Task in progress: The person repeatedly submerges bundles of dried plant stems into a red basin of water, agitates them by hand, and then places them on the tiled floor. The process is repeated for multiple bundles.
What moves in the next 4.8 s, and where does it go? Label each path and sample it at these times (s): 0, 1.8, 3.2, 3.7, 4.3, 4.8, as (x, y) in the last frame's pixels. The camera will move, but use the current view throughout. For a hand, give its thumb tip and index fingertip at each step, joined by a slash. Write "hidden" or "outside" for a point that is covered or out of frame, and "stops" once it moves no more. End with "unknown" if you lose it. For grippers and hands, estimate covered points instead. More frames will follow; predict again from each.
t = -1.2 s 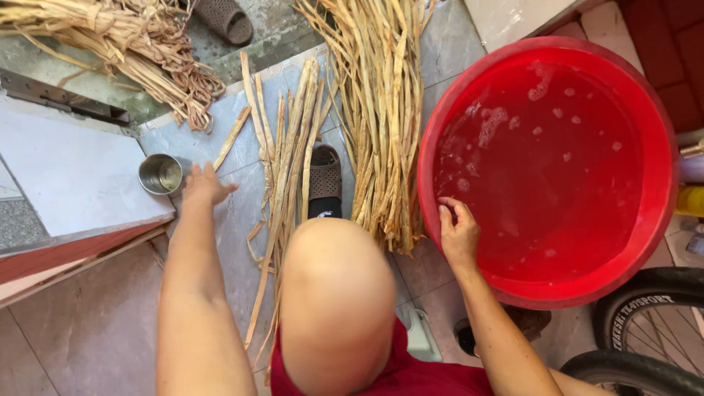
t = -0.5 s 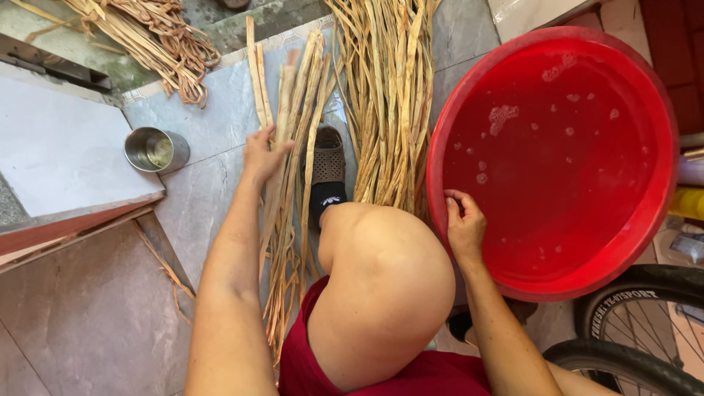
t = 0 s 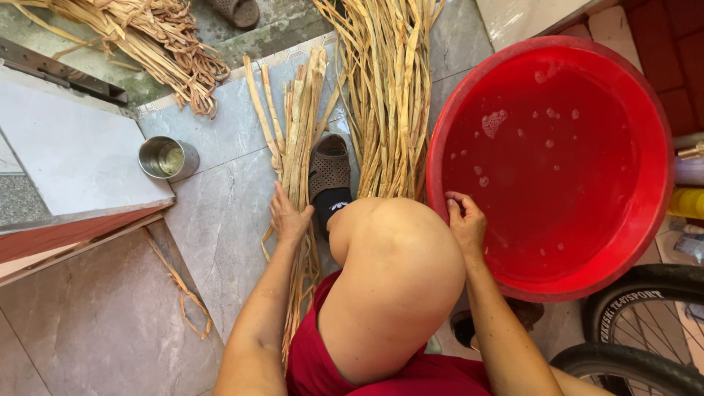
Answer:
bundle of dried plant stems: (297, 176) outside (533, 92) (552, 108) (532, 125) (536, 119)
single dried plant stem: hidden hidden (220, 272) (220, 272) (220, 272) (205, 252)
left hand: (313, 208)/(273, 181) (443, 19)/(447, 7) (509, 96)/(498, 71) (583, 132)/(566, 106) (233, 182)/(211, 193) (225, 258)/(211, 260)
right hand: (452, 199)/(448, 193) (573, 191)/(618, 176) (506, 170)/(506, 163) (544, 169)/(549, 153) (536, 176)/(539, 162) (531, 184)/(534, 172)

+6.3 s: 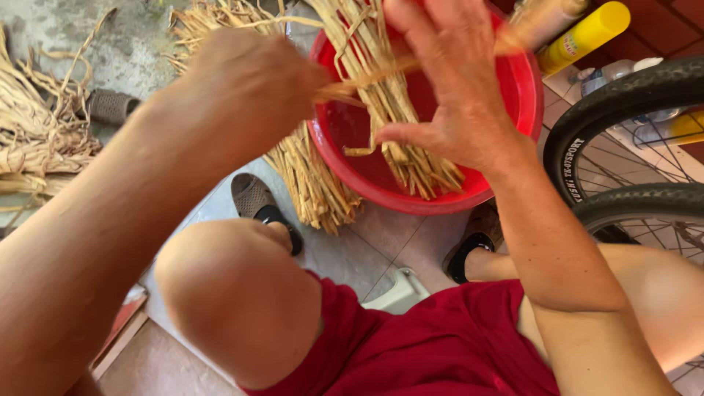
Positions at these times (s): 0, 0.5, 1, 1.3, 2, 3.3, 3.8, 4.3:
bundle of dried plant stems: (374, 82) (374, 82) (374, 82) (374, 82) (374, 82) (376, 105) (391, 100) (388, 99)
single dried plant stem: (385, 72) (457, 70) (429, 83) (462, 43) (441, 96) hidden hidden hidden
left hand: (310, 110)/(298, 104) (416, 39)/(414, 35) (419, 115)/(416, 115) (447, 53)/(459, 74) (341, 56)/(317, 77) (381, 154)/(361, 156) (358, 96)/(359, 92) (389, 126)/(387, 110)
right hand: (382, 131)/(406, 23) (449, 108)/(448, 109) (430, 119)/(430, 127) (458, 74)/(445, 82) (435, 136)/(433, 145) (416, 156)/(416, 162) (460, 90)/(458, 90) (457, 131)/(453, 132)

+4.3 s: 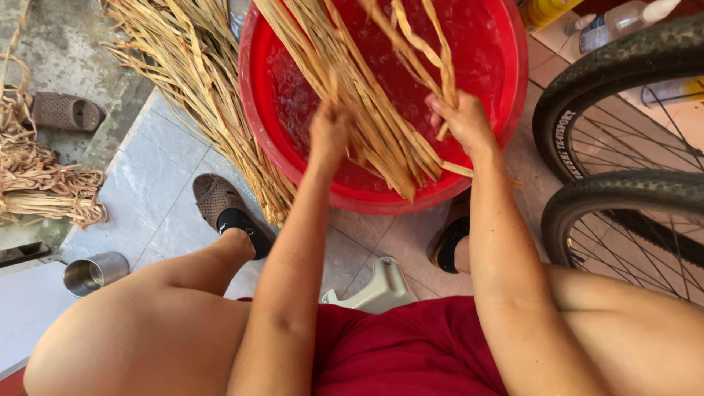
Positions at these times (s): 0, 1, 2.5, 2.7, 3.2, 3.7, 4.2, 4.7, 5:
bundle of dried plant stems: (341, 82) (339, 75) (363, 56) (356, 51) (369, 44) (369, 58) (365, 61) (363, 65) (360, 54)
left hand: (350, 111)/(346, 92) (359, 129)/(356, 124) (377, 135)/(372, 127) (365, 128)/(357, 116) (380, 131)/(370, 122) (372, 139)/(372, 135) (379, 143)/(381, 137) (376, 138)/(372, 135) (367, 116)/(386, 131)
right hand: (432, 106)/(430, 105) (411, 116)/(412, 104) (399, 98)/(397, 94) (407, 99)/(408, 89) (397, 125)/(399, 115) (407, 101)/(406, 90) (400, 108)/(401, 102) (390, 142)/(388, 140) (376, 144)/(375, 129)

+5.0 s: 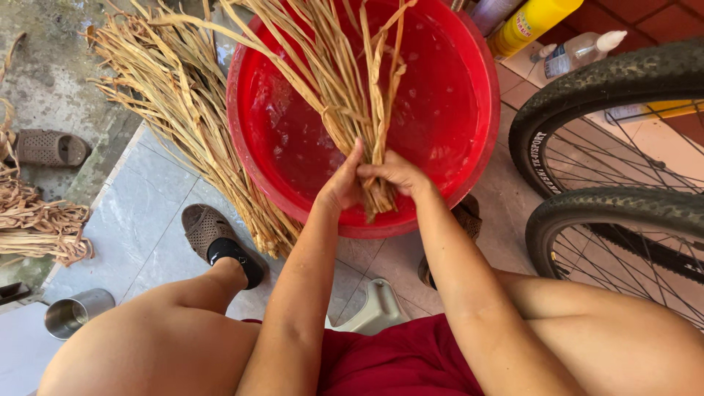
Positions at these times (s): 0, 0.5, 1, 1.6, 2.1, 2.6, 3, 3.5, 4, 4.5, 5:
bundle of dried plant stems: (343, 88) (345, 90) (358, 88) (337, 86) (318, 85) (328, 65) (300, 74) (320, 75) (276, 31) (257, 85) (311, 136)
left hand: (353, 142)/(371, 155) (338, 108)/(336, 116) (125, 23)/outside (379, 198)/(374, 194) (366, 171)/(357, 168) (390, 90)/(392, 82) (348, 134)/(349, 133) (363, 190)/(363, 183) (237, 87)/(234, 79) (202, 124)/(206, 112) (272, 151)/(278, 154)
right hand: (363, 168)/(361, 154) (367, 171)/(367, 160) (387, 164)/(389, 154) (358, 170)/(361, 161) (372, 157)/(374, 150) (391, 152)/(404, 105) (348, 153)/(348, 155) (358, 111)/(363, 107) (415, 84)/(408, 89) (408, 98)/(431, 68) (351, 134)/(355, 117)

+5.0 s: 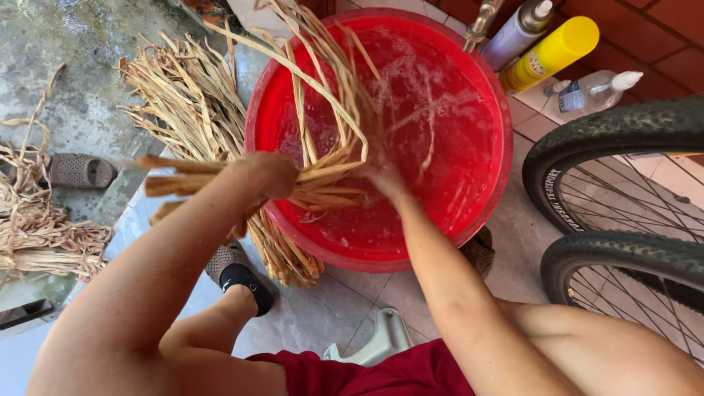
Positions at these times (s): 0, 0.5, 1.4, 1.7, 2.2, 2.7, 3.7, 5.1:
bundle of dried plant stems: (324, 165) (246, 125) (265, 114) (246, 92) (278, 124) (272, 109) (269, 143) (346, 106)
left hand: (286, 182)/(292, 184) (214, 130)/(206, 127) (173, 96)/(194, 94) (118, 92)/(140, 82) (230, 163)/(222, 163) (218, 144)/(211, 150) (209, 173)/(209, 163) (363, 150)/(360, 146)
right hand: (364, 162)/(368, 145) (385, 126)/(413, 84) (380, 170)/(404, 135) (408, 170)/(417, 150) (321, 131)/(335, 88) (391, 104)/(418, 72) (379, 147)/(370, 131) (359, 162)/(365, 153)

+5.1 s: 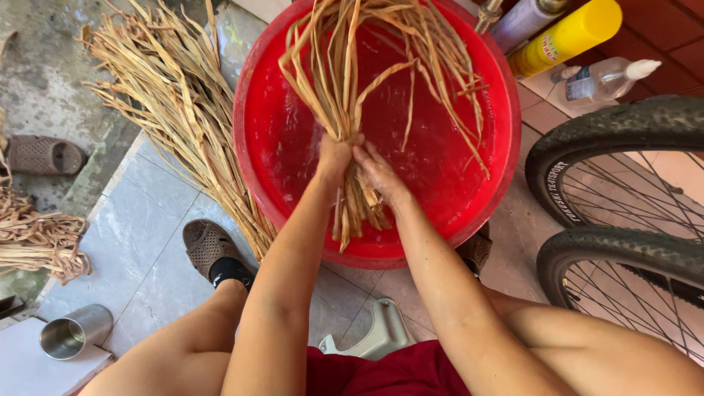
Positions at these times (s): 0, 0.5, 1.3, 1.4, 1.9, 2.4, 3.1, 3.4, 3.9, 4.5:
bundle of dried plant stems: (341, 88) (344, 104) (334, 86) (331, 90) (328, 91) (369, 85) (389, 117) (380, 115) (388, 127) (386, 126)
left hand: (358, 135)/(355, 131) (372, 159)/(371, 161) (332, 130)/(361, 129) (333, 133)/(360, 135) (349, 140)/(361, 141) (398, 171)/(387, 159) (394, 209)/(391, 208) (392, 203)/(389, 198) (387, 218)/(387, 210) (394, 229)/(395, 218)
right hand: (355, 149)/(360, 138) (380, 187)/(375, 183) (341, 157)/(363, 135) (346, 156)/(358, 138) (351, 164)/(340, 156) (368, 120)/(379, 104) (388, 141)/(381, 136) (377, 115)/(375, 127) (396, 126)/(389, 131) (385, 131)/(388, 124)

